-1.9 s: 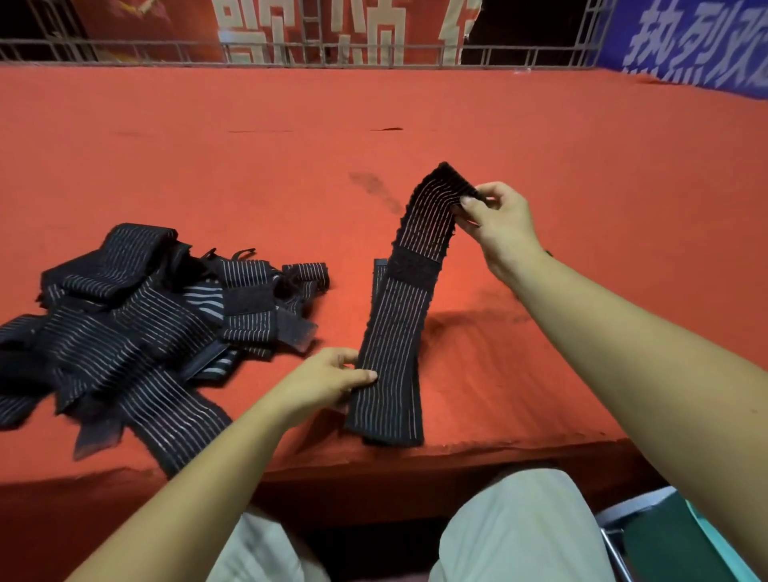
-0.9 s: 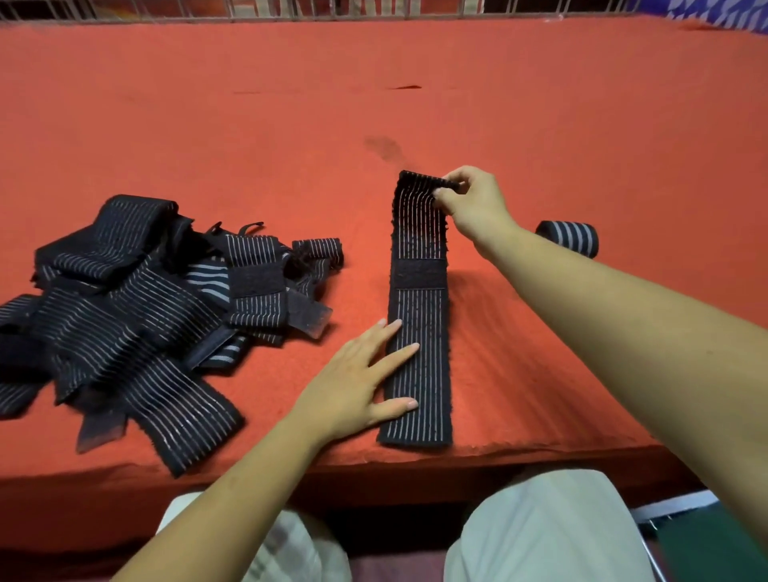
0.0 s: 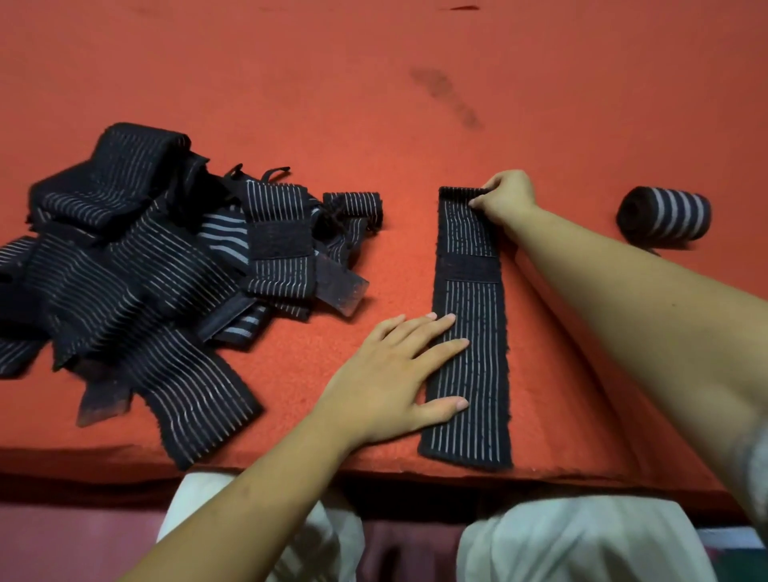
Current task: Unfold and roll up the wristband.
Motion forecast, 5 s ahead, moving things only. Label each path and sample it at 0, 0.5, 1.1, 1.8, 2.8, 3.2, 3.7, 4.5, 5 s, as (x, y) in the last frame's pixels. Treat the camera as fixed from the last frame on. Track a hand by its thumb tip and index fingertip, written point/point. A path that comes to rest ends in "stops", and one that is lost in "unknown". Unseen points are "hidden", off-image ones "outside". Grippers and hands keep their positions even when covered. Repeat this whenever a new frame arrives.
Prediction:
black pinstriped wristband with velcro patch: (469, 322) (468, 314) (474, 383) (496, 383) (512, 393) (507, 392) (515, 391) stops
left hand: (462, 398)/(462, 336) (456, 383)/(459, 337) (426, 334)/(442, 333) (467, 324)/(479, 333) (484, 352)/(495, 340) (492, 345)/(495, 336) (502, 360)/(513, 334) (498, 342)/(497, 337) (507, 338)/(488, 322)
right hand: (470, 205)/(480, 199) (468, 225)/(488, 221) (510, 357)/(509, 351) (542, 334)/(539, 353) (532, 354)/(543, 336) (529, 362)/(545, 340) (537, 368)/(546, 331) (525, 381)/(558, 348) (540, 370)/(548, 313)

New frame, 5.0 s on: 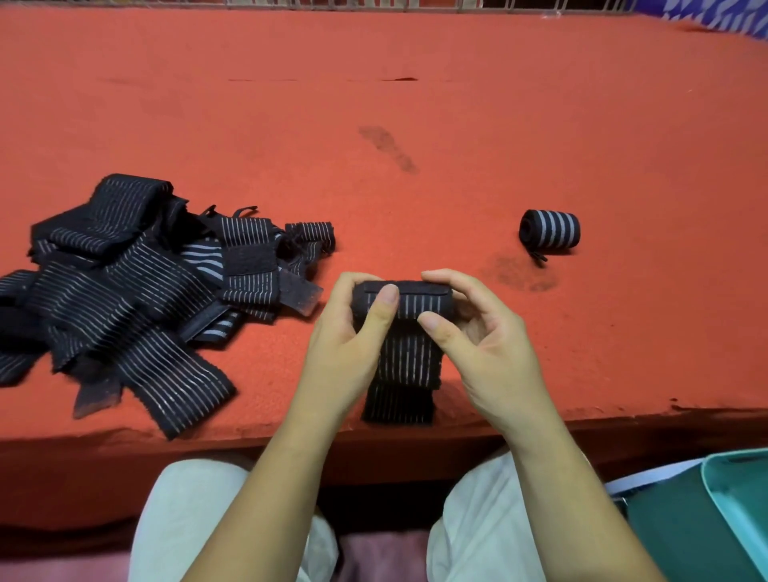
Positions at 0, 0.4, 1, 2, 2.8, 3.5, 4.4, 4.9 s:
black pinstriped wristband with velcro patch: (404, 326) (410, 332) (404, 336) (430, 312) (521, 272) (563, 257) (562, 264) (562, 264)
left hand: (392, 290)/(391, 290) (392, 292)/(397, 281) (393, 281)/(398, 288) (414, 286)/(425, 292) (509, 274)/(511, 254) (551, 264)/(553, 247) (252, 306)/(243, 283) (247, 321)/(243, 293)
right hand: (422, 315)/(423, 278) (429, 310)/(427, 277) (417, 318)/(421, 286) (433, 312)/(440, 278) (533, 264)/(530, 252) (575, 260)/(575, 248) (335, 312)/(344, 278) (299, 288)/(307, 290)

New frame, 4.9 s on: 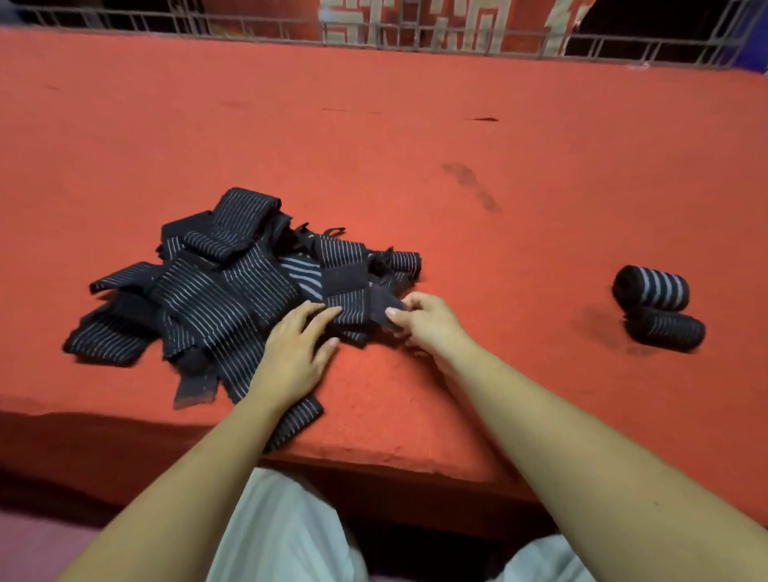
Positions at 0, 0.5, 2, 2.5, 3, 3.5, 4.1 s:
short black pinstriped wristband: (349, 308) (403, 300) (439, 336) (439, 334) (495, 304) (526, 284) (529, 299)
black wristband with wide gray stripes: hidden hidden (541, 395) (541, 395) (541, 395) (532, 359) (490, 314)
black wristband with wide gray stripes: (302, 274) (330, 273) (349, 285) (337, 284) (388, 313) (360, 322) (360, 322)
left hand: (335, 339)/(333, 312) (386, 272)/(379, 293) (451, 279)/(460, 281) (433, 268)/(442, 280) (398, 278)/(388, 288) (503, 306)/(465, 273) (457, 324)/(453, 326)
right hand: (388, 315)/(398, 319) (442, 313)/(458, 314) (460, 321)/(456, 294) (436, 334)/(440, 334) (507, 303)/(530, 308) (541, 264)/(569, 271) (568, 273)/(582, 281)

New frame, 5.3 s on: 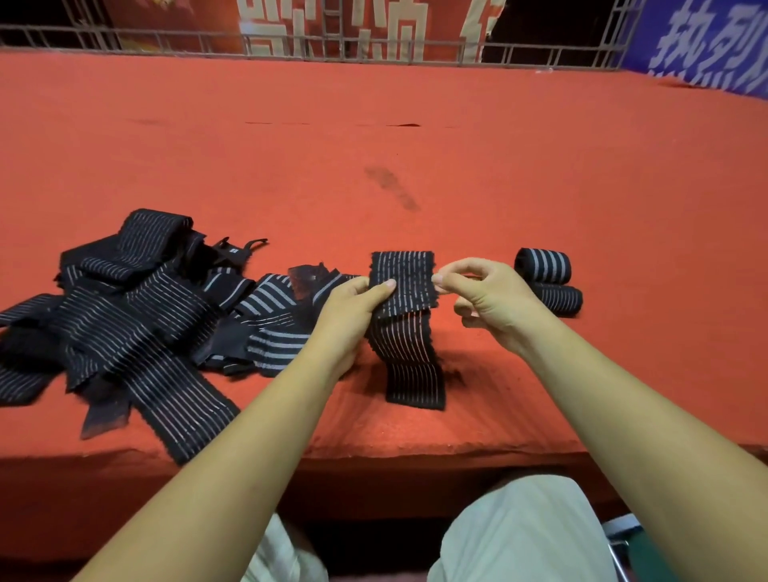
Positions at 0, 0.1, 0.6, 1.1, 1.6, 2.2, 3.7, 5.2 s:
short black pinstriped wristband: (406, 324) (403, 334) (411, 330) (427, 312) (463, 315) (449, 320) (457, 361) (457, 361)
black wristband with wide gray stripes: (318, 292) (318, 292) (318, 292) (318, 292) (318, 292) (318, 292) (322, 313) (314, 333)
left hand: (396, 282)/(395, 293) (389, 283)/(389, 292) (410, 286)/(409, 293) (408, 334)/(409, 318) (449, 364)/(452, 346) (443, 373)/(439, 336) (300, 330)/(310, 335) (272, 282)/(270, 283)
right hand: (430, 279)/(438, 280) (422, 290)/(426, 266) (429, 304)/(430, 297) (471, 262)/(474, 261) (483, 202)/(484, 202) (452, 243)/(463, 243) (340, 318)/(346, 308) (347, 320)/(357, 322)

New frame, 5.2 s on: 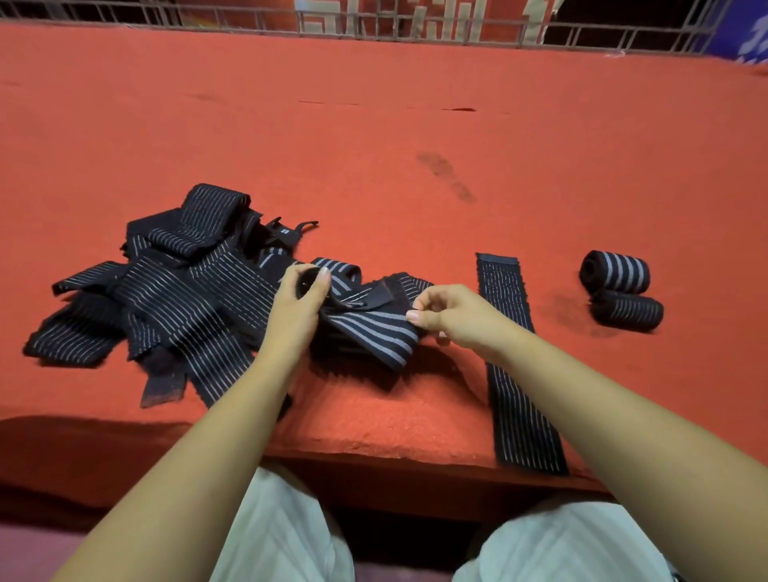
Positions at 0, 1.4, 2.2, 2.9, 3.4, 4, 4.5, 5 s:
black wristband with wide gray stripes: (374, 326) (379, 327) (435, 320) (493, 290) (484, 201) (477, 302) (482, 301) (494, 296)
left hand: (333, 269)/(330, 269) (353, 232)/(349, 249) (463, 291)/(467, 237) (470, 332)/(466, 316) (464, 178)/(440, 202) (473, 267)/(484, 257) (463, 322)/(469, 327) (489, 318)/(463, 312)
right hand: (406, 315)/(416, 318) (384, 270)/(381, 260) (458, 227)/(460, 237) (542, 217)/(542, 218) (595, 193)/(604, 199) (505, 245)/(506, 247) (551, 203)/(573, 212) (560, 234)/(578, 224)

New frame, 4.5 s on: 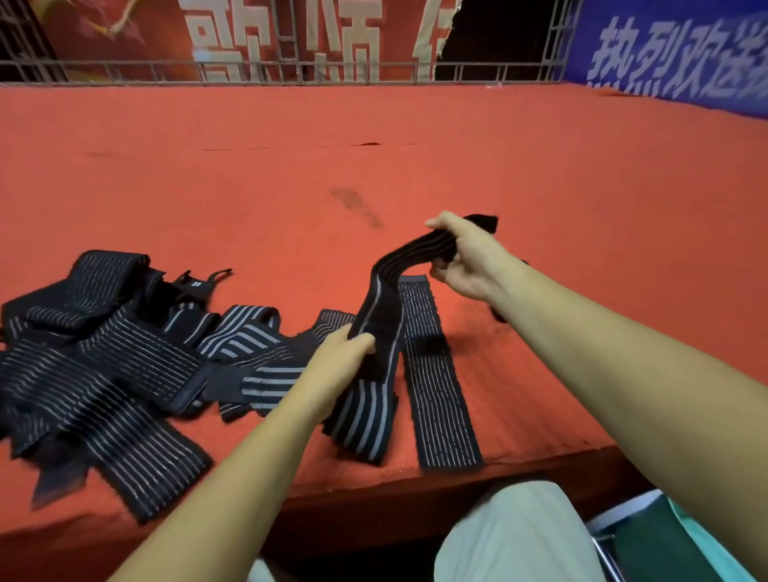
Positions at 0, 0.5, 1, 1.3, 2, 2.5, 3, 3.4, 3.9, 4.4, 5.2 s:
black wristband with wide gray stripes: (378, 324) (392, 317) (388, 350) (382, 356) (388, 364) (383, 393) (376, 404) stops
black wristband with wide gray stripes: (254, 360) (254, 360) (254, 360) (254, 360) (254, 360) (254, 360) (300, 388) (295, 393) (215, 355) (220, 417) (239, 383)
black pinstriped wristband with loop: (324, 331) (324, 331) (324, 331) (324, 331) (324, 331) (324, 331) (324, 331) (324, 331) (304, 334) (285, 336) (375, 273)
left hand: (368, 346)/(373, 350) (388, 339)/(363, 338) (395, 364)/(383, 350) (372, 347)/(357, 348) (380, 368)/(383, 358) (380, 407)/(361, 377) (325, 404)/(306, 359) (323, 406)/(300, 367) (237, 341)/(222, 327) (235, 412)/(250, 389) (183, 391)/(205, 359)
right hand: (424, 229)/(442, 234) (445, 252)/(458, 241) (394, 263)/(398, 252) (380, 279)/(385, 272) (403, 350)/(397, 344) (398, 404)/(407, 382) (379, 388)/(387, 346) (341, 396)/(349, 359) (273, 348)/(273, 332) (279, 314)/(292, 305) (371, 254)/(375, 250)

